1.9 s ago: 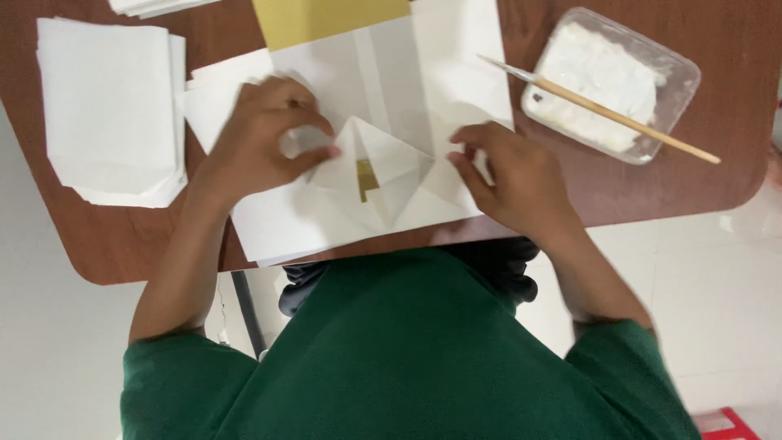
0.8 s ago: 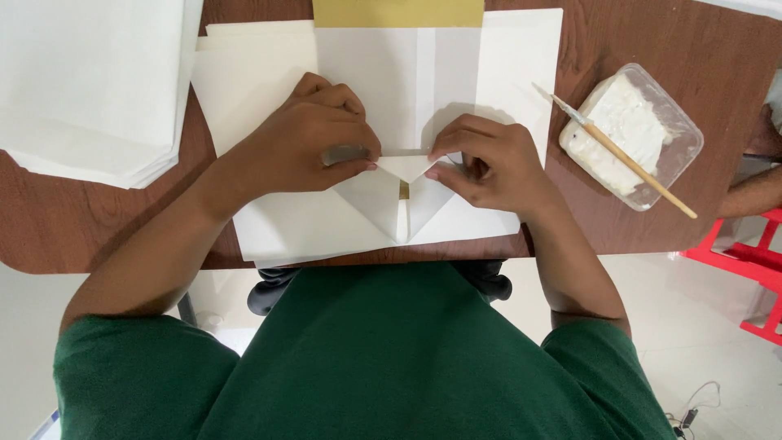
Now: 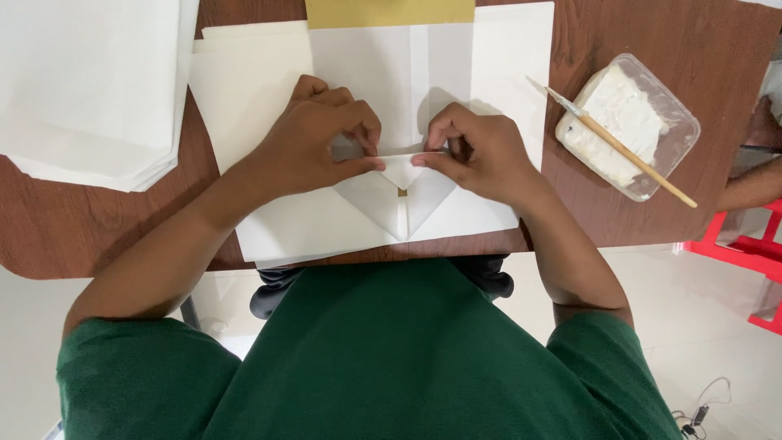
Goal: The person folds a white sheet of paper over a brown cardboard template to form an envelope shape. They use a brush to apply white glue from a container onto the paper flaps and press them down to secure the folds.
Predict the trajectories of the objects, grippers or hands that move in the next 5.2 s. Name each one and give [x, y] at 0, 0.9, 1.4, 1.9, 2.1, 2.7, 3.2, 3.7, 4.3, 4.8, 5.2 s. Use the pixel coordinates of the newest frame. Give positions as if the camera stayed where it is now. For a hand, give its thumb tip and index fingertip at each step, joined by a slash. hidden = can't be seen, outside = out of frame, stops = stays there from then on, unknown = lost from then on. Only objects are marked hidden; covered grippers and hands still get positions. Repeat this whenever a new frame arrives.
left hand: [385, 169]/[370, 149] [386, 168]/[367, 164] [396, 155]/[364, 151] [392, 169]/[372, 151] [390, 168]/[375, 150] [378, 125]/[358, 70] [368, 102]/[340, 41] [346, 57]/outside [360, 203]/[364, 187] [359, 184]/[362, 187] [377, 194]/[375, 200]
right hand: [416, 161]/[438, 147] [410, 168]/[418, 143] [420, 153]/[419, 135] [397, 180]/[413, 132] [404, 180]/[417, 135] [462, 105]/[473, 100] [461, 110]/[487, 86] [460, 113]/[474, 84] [413, 201]/[411, 209] [423, 196]/[432, 188] [416, 203]/[420, 203]

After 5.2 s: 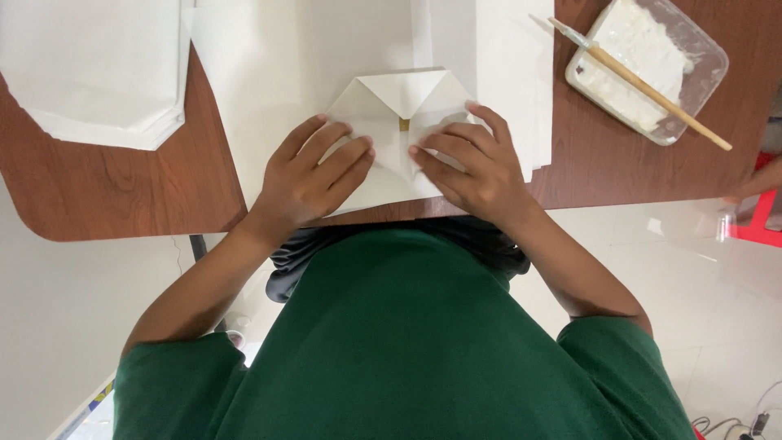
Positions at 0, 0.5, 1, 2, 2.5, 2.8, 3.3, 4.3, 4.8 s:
white folded paper envelope around a cardboard template: [398, 81] [398, 85] [392, 86] [388, 79] [389, 88] [392, 101] stops
left hand: [372, 145]/[370, 152] [369, 146]/[366, 151] [373, 160]/[368, 159] [369, 143]/[365, 143] [373, 174]/[369, 172] [377, 212]/[381, 181] [382, 152]/[406, 96] [380, 207]/[403, 87] [375, 202]/[402, 87]
right hand: [413, 156]/[416, 155] [412, 176]/[416, 184] [411, 163]/[420, 165] [415, 148]/[419, 144] [401, 174]/[401, 171] [388, 236]/[384, 198] [411, 156]/[407, 117] [399, 198]/[386, 167] [389, 179]/[394, 182]

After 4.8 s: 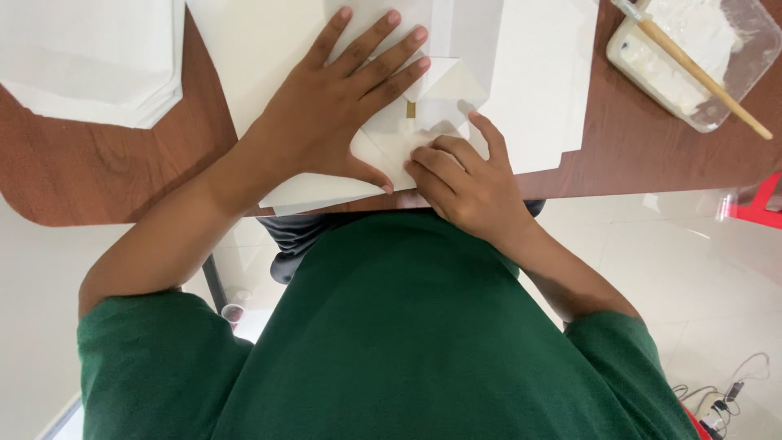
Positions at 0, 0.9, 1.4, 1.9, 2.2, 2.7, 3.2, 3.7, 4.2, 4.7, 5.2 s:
white folded paper envelope around a cardboard template: [420, 78] [412, 61] [413, 56] [413, 52] [411, 51] [410, 49] [410, 51] [410, 53] [408, 51] [409, 49] [409, 60]
left hand: [394, 187]/[429, 57] [387, 134]/[376, 133] [400, 126]/[377, 119] [400, 98]/[380, 102] [395, 88]/[401, 92] [400, 112]/[412, 86] [399, 119]/[409, 89] [394, 121]/[407, 93] [392, 123]/[407, 91] [378, 88]/[398, 79] [415, 175]/[427, 51]
right hand: [411, 161]/[416, 165] [439, 132]/[443, 130] [432, 113]/[440, 111] [431, 101]/[439, 103] [433, 101]/[440, 99] [415, 92]/[446, 70] [421, 95]/[439, 71] [419, 127]/[438, 75] [418, 121]/[439, 73] [452, 63]/[445, 61] [395, 163]/[437, 66]

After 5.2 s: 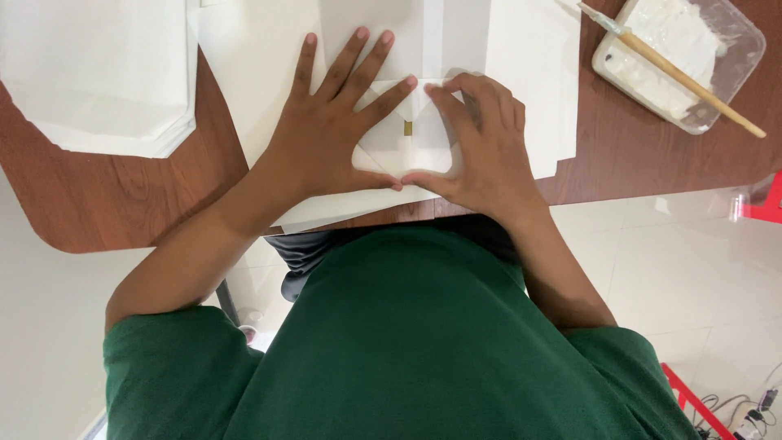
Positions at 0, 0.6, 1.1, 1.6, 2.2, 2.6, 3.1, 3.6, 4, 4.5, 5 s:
white folded paper envelope around a cardboard template: [406, 83] [390, 58] [380, 31] [357, 25] [357, 25] [357, 25] [357, 25] [357, 25] [387, 85] [412, 88] [412, 90]
wooden-handled glue brush: [670, 70] [674, 74] outside outside outside outside outside outside [684, 150] [551, 207] [567, 198]
left hand: [415, 191]/[419, 75] [421, 168]/[424, 99] [567, 137]/[570, 102] [634, 130]/outside [622, 121]/outside [612, 122]/outside [612, 123]/outside [592, 95]/outside [381, 136]/[388, 112] [402, 179]/[384, 124] [395, 180]/[380, 122]
right hand: [394, 180]/[429, 89] [640, 85]/[656, 53] outside outside/[780, 149] outside/[750, 131] outside/[749, 125] outside outside/[776, 141] [670, 151]/[616, 146] [477, 191]/[457, 175] [484, 187]/[459, 177]

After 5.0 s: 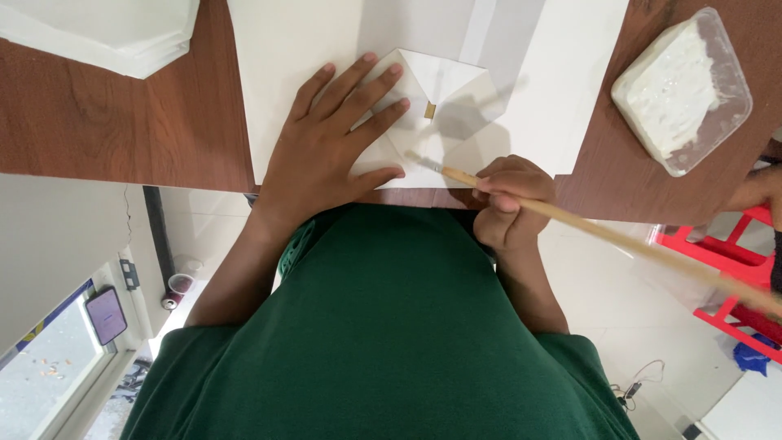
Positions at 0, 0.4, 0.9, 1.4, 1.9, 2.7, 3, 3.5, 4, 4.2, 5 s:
wooden-handled glue brush: [574, 221] [573, 223] [538, 220] [552, 220] [573, 176] [587, 204] [513, 266] [513, 258] [518, 269] [558, 272] [529, 227]
right hand: [503, 195]/[475, 177] [497, 194]/[478, 176] [475, 183]/[458, 165] [473, 185]/[460, 174] [489, 163]/[467, 161] [527, 180]/[505, 175] [490, 222]/[478, 203] [484, 222]/[471, 201] [478, 228]/[463, 208] [504, 227]/[482, 203] [467, 194]/[452, 181]

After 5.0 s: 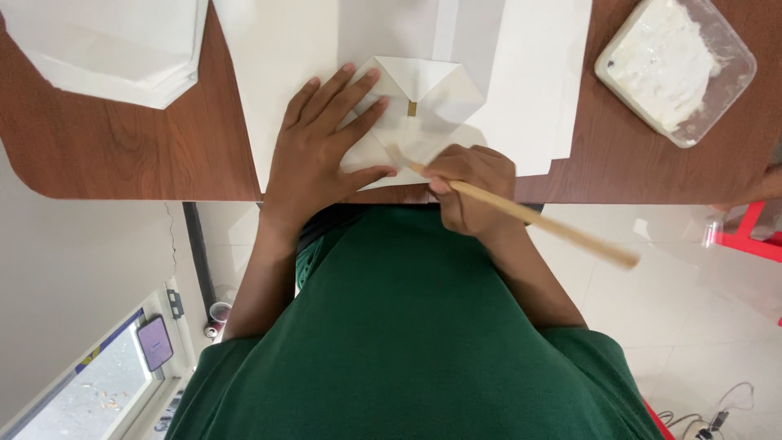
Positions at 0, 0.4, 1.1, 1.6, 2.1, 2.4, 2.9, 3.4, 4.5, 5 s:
white folded paper envelope around a cardboard template: [415, 73] [417, 70] [417, 69] [417, 69] [418, 67] [418, 70] [455, 18] stops
wooden-handled glue brush: [507, 205] [515, 206] [584, 239] [547, 255] [550, 243] [560, 203] [598, 190] [655, 132] [674, 96] [673, 85]
left hand: [402, 164]/[387, 100] [402, 165]/[388, 100] [402, 164]/[387, 100] [407, 188]/[388, 98] [410, 203]/[391, 96] [408, 203]/[385, 88] [470, 180]/[485, 148] [632, 62]/[652, 77] [635, 50]/outside [416, 79]/[430, 29]
right hand: [439, 178]/[429, 170] [453, 171]/[440, 160] [510, 210]/[484, 192] [490, 218]/[471, 202] [490, 202]/[473, 186] [472, 186]/[455, 178] [560, 179]/[548, 163] [745, 167]/[722, 170] outside [465, 178]/[477, 176]

